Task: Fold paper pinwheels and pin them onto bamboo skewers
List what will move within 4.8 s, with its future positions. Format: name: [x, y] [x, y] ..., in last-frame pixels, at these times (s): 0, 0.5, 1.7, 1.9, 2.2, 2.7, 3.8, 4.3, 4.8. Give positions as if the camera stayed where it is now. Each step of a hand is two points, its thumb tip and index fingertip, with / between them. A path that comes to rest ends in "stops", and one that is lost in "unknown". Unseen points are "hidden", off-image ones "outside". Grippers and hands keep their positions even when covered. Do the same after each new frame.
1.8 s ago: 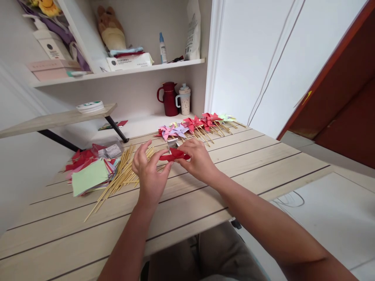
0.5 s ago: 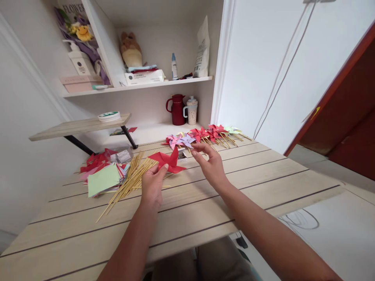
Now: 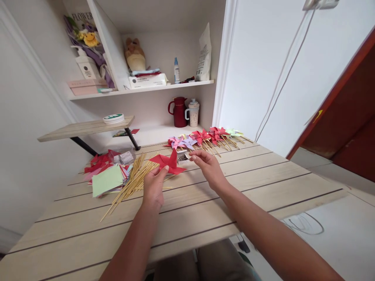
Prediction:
red paper pinwheel: [169, 163] [164, 144] [161, 157] stops
left hand: [170, 167]/[167, 166] [166, 149]/[161, 148] [163, 159]/[161, 161] stops
right hand: [192, 157]/[190, 156] [187, 152]/[186, 152] [185, 152]/[185, 155] [184, 155]/[185, 156] [184, 157]/[184, 158] [184, 154]/[184, 156] [184, 157]/[184, 158] [185, 155]/[186, 159] [186, 165]/[185, 166]

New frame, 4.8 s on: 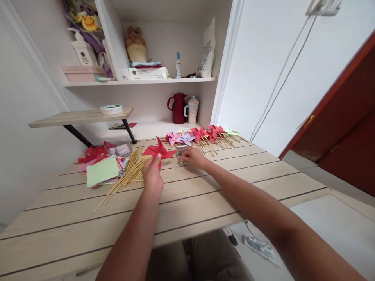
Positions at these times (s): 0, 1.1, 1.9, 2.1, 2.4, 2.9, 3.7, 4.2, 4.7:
red paper pinwheel: [159, 151] [172, 152] [182, 154] [183, 155] [183, 154] [184, 153] [183, 154] [179, 154] [171, 152]
left hand: [161, 154]/[159, 156] [174, 155]/[172, 155] [183, 159]/[182, 161] [185, 159]/[183, 161] [183, 158]/[179, 157] [184, 158]/[180, 156] [182, 157]/[181, 160] [180, 157]/[179, 159] [171, 155]/[169, 157]
right hand: [182, 160]/[181, 162] [184, 156]/[181, 149] [183, 157]/[185, 158] [184, 157]/[187, 159] [184, 155]/[186, 158] [184, 154]/[187, 157] [184, 155]/[188, 158] [185, 152]/[186, 156] [190, 150]/[190, 153]

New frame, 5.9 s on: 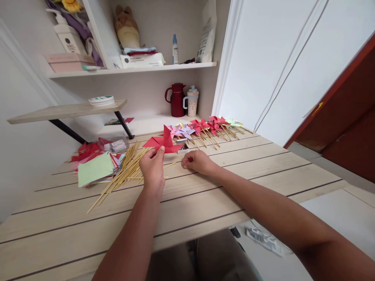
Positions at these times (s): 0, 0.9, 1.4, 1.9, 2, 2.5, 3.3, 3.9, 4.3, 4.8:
red paper pinwheel: [163, 144] [172, 142] [174, 142] [178, 142] [179, 143] [179, 144] [179, 143] [180, 143] stops
left hand: [165, 147]/[164, 149] [172, 147]/[169, 150] [175, 147]/[171, 150] [177, 148]/[175, 151] [178, 148]/[175, 150] [179, 149]/[177, 151] [179, 149]/[174, 144] [179, 148]/[175, 145] [179, 148]/[176, 147] [180, 148]/[179, 153]
right hand: [186, 167]/[184, 168] [184, 148]/[186, 149] [183, 149]/[185, 150] [182, 149]/[185, 153] [182, 149]/[186, 153] [184, 149]/[186, 152] [182, 146]/[187, 146] [182, 148]/[181, 146] [182, 147]/[183, 147] [182, 147]/[185, 150]

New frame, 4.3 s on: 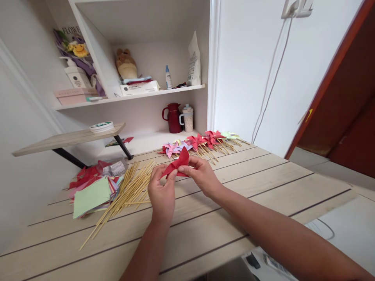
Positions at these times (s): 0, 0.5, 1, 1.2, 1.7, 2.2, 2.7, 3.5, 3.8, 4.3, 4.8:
red paper pinwheel: [177, 165] [178, 165] [179, 165] [178, 165] [183, 167] [186, 171] [186, 173] [191, 164] [190, 166] [188, 166] [187, 168]
left hand: [175, 169]/[173, 168] [176, 170]/[175, 174] [175, 170]/[175, 174] [175, 170]/[174, 172] [175, 173]/[179, 173] [175, 173]/[181, 172] [174, 173]/[182, 172] [132, 175]/[143, 165] [129, 167]/[137, 166] [146, 175]/[151, 171] [141, 178]/[142, 175]
right hand: [178, 168]/[179, 168] [178, 168]/[182, 170] [178, 167]/[180, 168] [178, 167]/[178, 167] [180, 169]/[180, 169] [182, 169]/[183, 171] [183, 169]/[184, 172] [192, 161]/[191, 165] [190, 162]/[191, 166] [188, 164]/[189, 167] [187, 167]/[188, 169]

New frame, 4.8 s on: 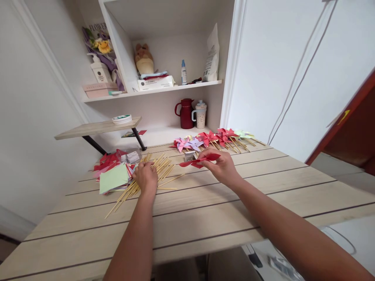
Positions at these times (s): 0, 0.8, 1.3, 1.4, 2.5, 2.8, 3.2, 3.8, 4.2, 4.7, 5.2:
left hand: [154, 167]/[154, 164] [159, 169]/[162, 170] [160, 170]/[163, 170] [160, 169]/[163, 171] [152, 164]/[157, 160] [141, 150]/[144, 144] unknown

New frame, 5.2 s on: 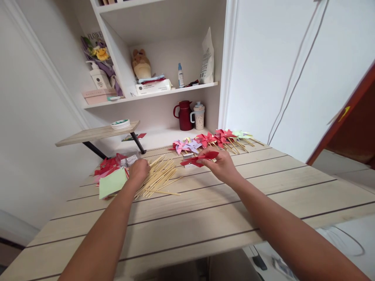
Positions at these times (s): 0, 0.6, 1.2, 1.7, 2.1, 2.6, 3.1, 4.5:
red paper pinwheel: [198, 160] [197, 159] [197, 160] [196, 160] [209, 141] [211, 139] [218, 136] [200, 171]
bamboo skewer: hidden hidden hidden hidden [185, 175] [200, 171] [166, 161] [191, 165]
bamboo skewer: hidden [144, 207] [152, 213] [154, 210] [156, 208] [159, 205] stops
left hand: [147, 167]/[147, 170] [143, 192]/[141, 199] [158, 194]/[154, 198] [158, 194]/[159, 199] [184, 177]/[185, 181] [201, 178]/[204, 173] [169, 163]/[170, 159] [190, 173]/[195, 171]
right hand: [198, 158]/[199, 161] [196, 159]/[198, 161] [196, 160]/[198, 161] [195, 161]/[197, 161] [206, 143]/[208, 145] [208, 142]/[210, 146] [216, 138]/[218, 138] [202, 167]/[198, 167]

